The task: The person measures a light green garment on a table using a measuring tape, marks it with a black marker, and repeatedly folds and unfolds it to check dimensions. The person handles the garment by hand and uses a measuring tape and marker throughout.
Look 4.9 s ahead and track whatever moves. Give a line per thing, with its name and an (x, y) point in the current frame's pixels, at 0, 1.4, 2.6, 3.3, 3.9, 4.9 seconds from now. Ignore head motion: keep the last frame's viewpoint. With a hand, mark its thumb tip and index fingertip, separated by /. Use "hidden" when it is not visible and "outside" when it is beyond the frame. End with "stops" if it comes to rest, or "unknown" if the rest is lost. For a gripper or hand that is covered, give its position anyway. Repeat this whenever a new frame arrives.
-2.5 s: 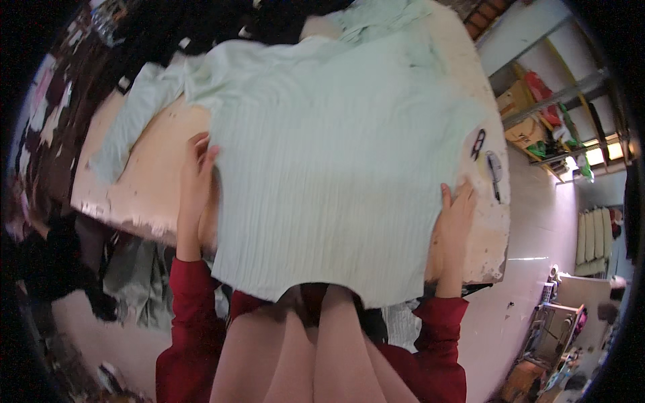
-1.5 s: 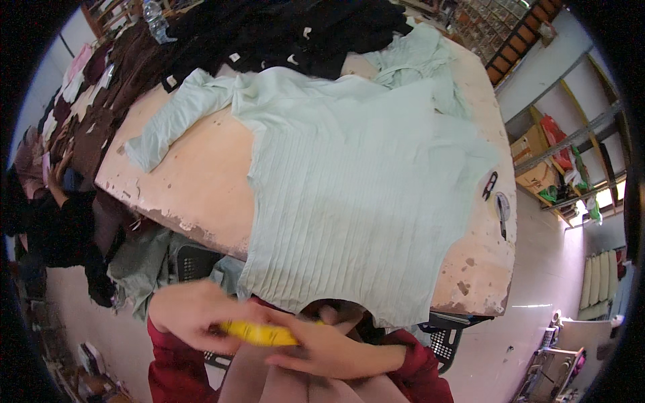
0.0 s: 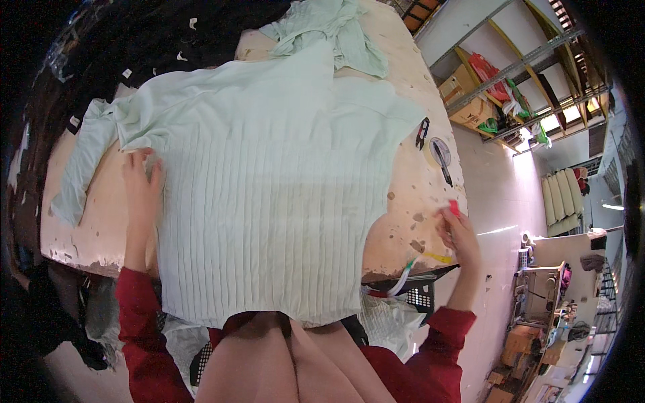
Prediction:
multicolored measuring tape: (423, 258) (416, 243) (256, 229) (221, 203) (285, 203) (278, 207)
left hand: (159, 164)/(153, 158) (155, 183)/(160, 196) (162, 208)/(165, 197) (163, 206)/(165, 199) (148, 207)/(151, 201) (144, 206)/(145, 200)
right hand: (443, 207)/(430, 217) (404, 189)/(402, 207) (179, 205)/(186, 212) (243, 203)/(250, 208) (408, 199)/(405, 197) (395, 198)/(400, 207)

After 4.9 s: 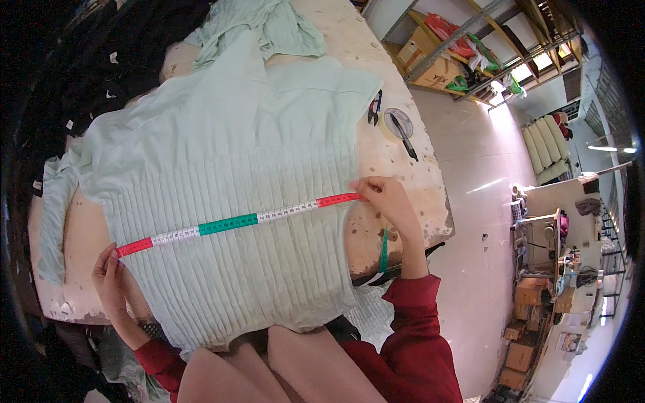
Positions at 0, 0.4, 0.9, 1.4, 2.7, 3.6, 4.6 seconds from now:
light green pleated garment: (227, 181) (227, 181) (227, 181) (227, 181) (227, 181) (227, 181) (226, 144)
multicolored measuring tape: (230, 224) (232, 227) (230, 224) (229, 223) (237, 224) (242, 271) (349, 279)
left hand: (112, 251)/(113, 243) (114, 251)/(114, 245) (113, 253)/(113, 246) (111, 254)/(112, 247) (120, 255)/(110, 250) (194, 299)/(186, 286) (211, 255)/(206, 221)
right hand: (355, 186)/(364, 194) (357, 191)/(364, 192) (363, 195)/(363, 187) (359, 196)/(363, 185) (370, 189)/(374, 172) (286, 289)/(277, 227) (274, 218)/(269, 198)

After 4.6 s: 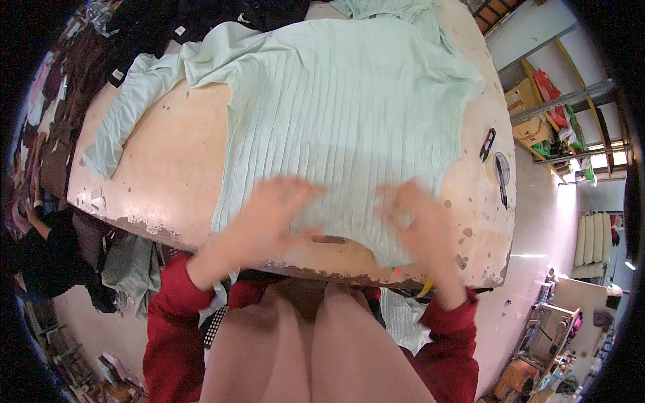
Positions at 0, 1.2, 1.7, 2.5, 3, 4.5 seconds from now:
light green pleated garment: (348, 116) (347, 123) (347, 123) (347, 123) (347, 123) (308, 140)
multicolored measuring tape: (425, 287) (427, 288) (227, 237) (353, 252) (346, 252) (373, 258)
left hand: (306, 214)/(316, 180) (234, 212)/(240, 199) (210, 235)/(211, 225) (203, 222)/(201, 219) (198, 224)/(196, 222) (253, 225)/(243, 195)
right hand: (383, 205)/(385, 185) (442, 213)/(435, 203) (229, 231)/(231, 229) (434, 263)/(432, 260) (428, 262)/(426, 258) (320, 173)/(323, 179)

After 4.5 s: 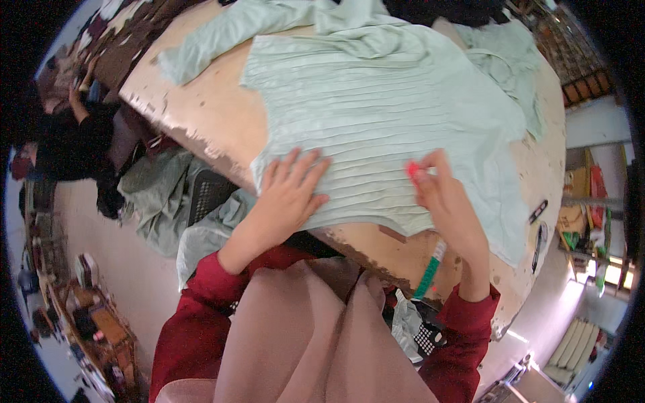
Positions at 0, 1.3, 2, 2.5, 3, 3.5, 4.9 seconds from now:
light green pleated garment: (403, 136) (398, 122) (398, 122) (398, 122) (398, 122) (398, 122) (410, 188)
multicolored measuring tape: (433, 264) (339, 239) (325, 212) (387, 230) (378, 233) (394, 218) (497, 287)
left hand: (322, 191)/(326, 158) (270, 201)/(267, 198) (282, 209)/(285, 196) (311, 205)/(319, 199) (356, 213)/(363, 202) (356, 211)/(359, 204) (303, 140)/(315, 122)
right hand: (420, 170)/(416, 177) (286, 197)/(291, 196) (321, 202)/(323, 197) (376, 204)/(376, 201) (374, 202)/(376, 197) (410, 229)/(415, 227) (532, 242)/(528, 229)

